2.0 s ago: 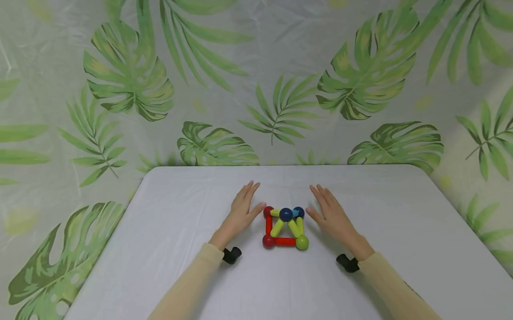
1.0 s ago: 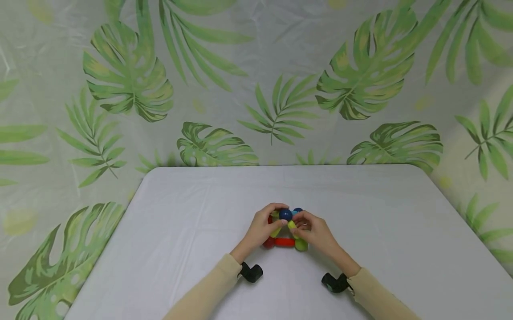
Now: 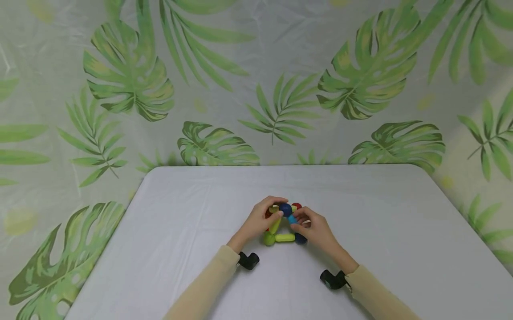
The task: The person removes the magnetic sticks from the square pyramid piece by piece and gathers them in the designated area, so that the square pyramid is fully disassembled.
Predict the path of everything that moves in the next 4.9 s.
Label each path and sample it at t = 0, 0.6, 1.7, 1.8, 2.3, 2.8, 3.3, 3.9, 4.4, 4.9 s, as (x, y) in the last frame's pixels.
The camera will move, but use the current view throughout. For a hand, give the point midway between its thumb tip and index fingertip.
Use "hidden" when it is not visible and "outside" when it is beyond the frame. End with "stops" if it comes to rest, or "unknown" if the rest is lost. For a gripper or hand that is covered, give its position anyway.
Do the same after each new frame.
dark blue magnetic ball: (301, 237) (297, 242) (268, 240) (268, 240) (271, 243) hidden hidden hidden hidden hidden
red magnetic ball: (297, 207) (297, 211) (300, 238) (301, 238) (304, 243) (284, 250) (265, 245) (263, 245) (261, 246) (259, 247)
red magnetic ball: (269, 213) hidden (294, 208) (295, 209) (301, 212) (304, 219) (300, 228) (295, 238) (294, 242) (292, 248)
lime green magnetic ball: (269, 239) (265, 237) (269, 209) (270, 210) hidden hidden hidden hidden hidden hidden
light blue magnetic stick: (293, 222) (290, 227) (274, 225) (274, 227) (278, 229) hidden hidden hidden hidden hidden
yellow-green magnetic stick: (275, 227) (272, 226) (273, 208) (272, 208) (276, 211) hidden hidden hidden hidden (290, 217)
yellow-green magnetic stick: (293, 209) (293, 211) (292, 224) (293, 225) (296, 230) (282, 233) (269, 229) (267, 230) (265, 232) (264, 233)
yellow-green magnetic stick: (273, 218) (273, 209) (291, 208) (291, 209) (297, 212) (295, 217) (289, 223) (288, 226) (288, 229) (287, 234)
yellow-green magnetic stick: (285, 237) (281, 239) (267, 226) (266, 227) (270, 230) hidden hidden hidden hidden hidden
yellow-green magnetic stick: hidden (297, 227) (284, 238) (285, 239) (288, 243) (270, 240) (261, 233) (259, 233) hidden hidden
red magnetic stick: hidden hidden hidden hidden (304, 229) (293, 237) (280, 239) (279, 242) (277, 244) (275, 248)
red magnetic stick: hidden hidden hidden hidden hidden hidden (286, 214) (288, 217) (290, 224) (291, 232)
right hand: (295, 220) (299, 215) (295, 223) (297, 219) (294, 212) (297, 217) (293, 224) (298, 223) (292, 209) (291, 216)

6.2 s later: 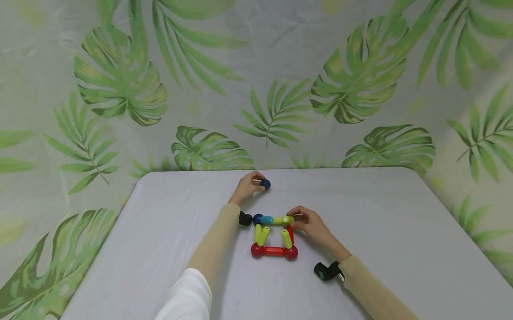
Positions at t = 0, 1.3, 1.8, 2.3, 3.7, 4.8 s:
light blue magnetic stick: (267, 220) (268, 209) (232, 191) hidden (229, 189) (229, 189)
yellow-green magnetic stick: (287, 220) (287, 220) (287, 220) (287, 220) (230, 195) (230, 194)
left hand: (268, 183) (272, 209) (238, 191) (254, 193) (228, 193) (238, 194)

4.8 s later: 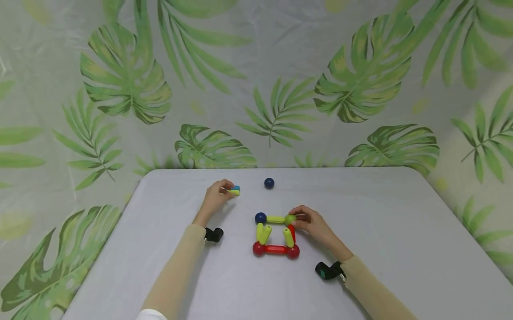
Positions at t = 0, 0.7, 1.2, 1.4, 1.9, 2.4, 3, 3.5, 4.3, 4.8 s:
dark blue magnetic ball: (261, 219) (261, 219) (261, 219) (261, 219) (261, 219) (261, 219) (261, 219) (261, 219) (261, 218) (259, 189)
yellow-green magnetic stick: (265, 235) (262, 228) (231, 200) (232, 196) stops
yellow-green magnetic stick: (289, 237) (289, 237) (289, 237) (289, 237) (289, 237) (281, 234) (232, 207) (233, 199) stops
left hand: (240, 192) (265, 224) (232, 198) (231, 195) (283, 226) (282, 234) (232, 205) (232, 198) (266, 220) (265, 189)

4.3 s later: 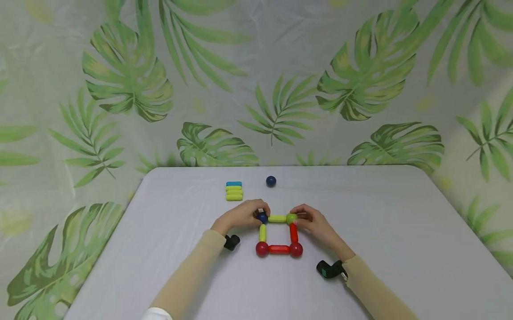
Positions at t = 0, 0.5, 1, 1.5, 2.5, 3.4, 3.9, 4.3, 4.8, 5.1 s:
dark blue magnetic ball: (262, 217) (261, 188) (263, 186) (266, 190) stops
red magnetic ball: (262, 249) (262, 249) (262, 249) (262, 249) (262, 249) (262, 249) (262, 249) (262, 249) (264, 241) (255, 191)
yellow-green magnetic stick: (277, 219) (277, 219) (277, 219) (277, 220) (236, 201) stops
yellow-green magnetic stick: (263, 233) (263, 233) (263, 233) (263, 233) (263, 233) (252, 225) (234, 206) stops
left hand: (268, 218) (266, 187) (267, 183) (281, 220) (240, 201) (257, 222) (234, 206) (257, 226) (272, 241) (263, 191)

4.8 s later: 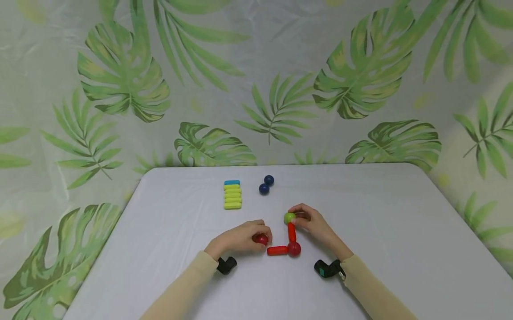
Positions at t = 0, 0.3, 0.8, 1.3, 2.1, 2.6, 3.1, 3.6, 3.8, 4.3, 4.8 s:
red magnetic ball: (261, 240) (253, 190) (257, 180) stops
red magnetic ball: (294, 250) (294, 250) (294, 250) (294, 250) (294, 250) (282, 248) (268, 238) (266, 220) (268, 202) (273, 196) (275, 197)
lime green magnetic ball: (289, 219) (289, 219) (289, 219) (289, 219) (289, 219) (297, 221) (299, 231) stops
red magnetic stick: (277, 251) (277, 251) (277, 251) (277, 251) (256, 227) (232, 211) stops
left hand: (270, 240) (261, 190) (262, 177) (269, 189) (262, 227) (233, 210) (274, 233) (275, 221) (275, 201) (278, 194) (284, 217)
right hand: (293, 215) (294, 215) (294, 216) (294, 215) (293, 216) (299, 219) (300, 228) stops

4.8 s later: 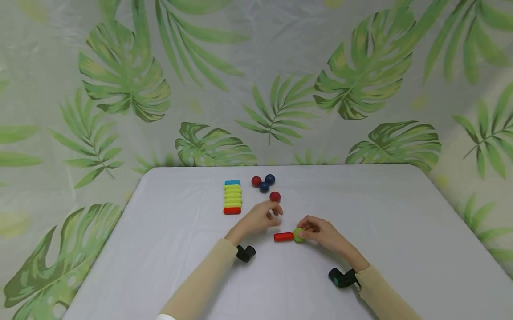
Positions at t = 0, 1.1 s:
lime green magnetic ball: (298, 235) (299, 218)
red magnetic stick: (284, 236) (232, 216)
left hand: (284, 217) (236, 216)
right hand: (301, 230) (302, 212)

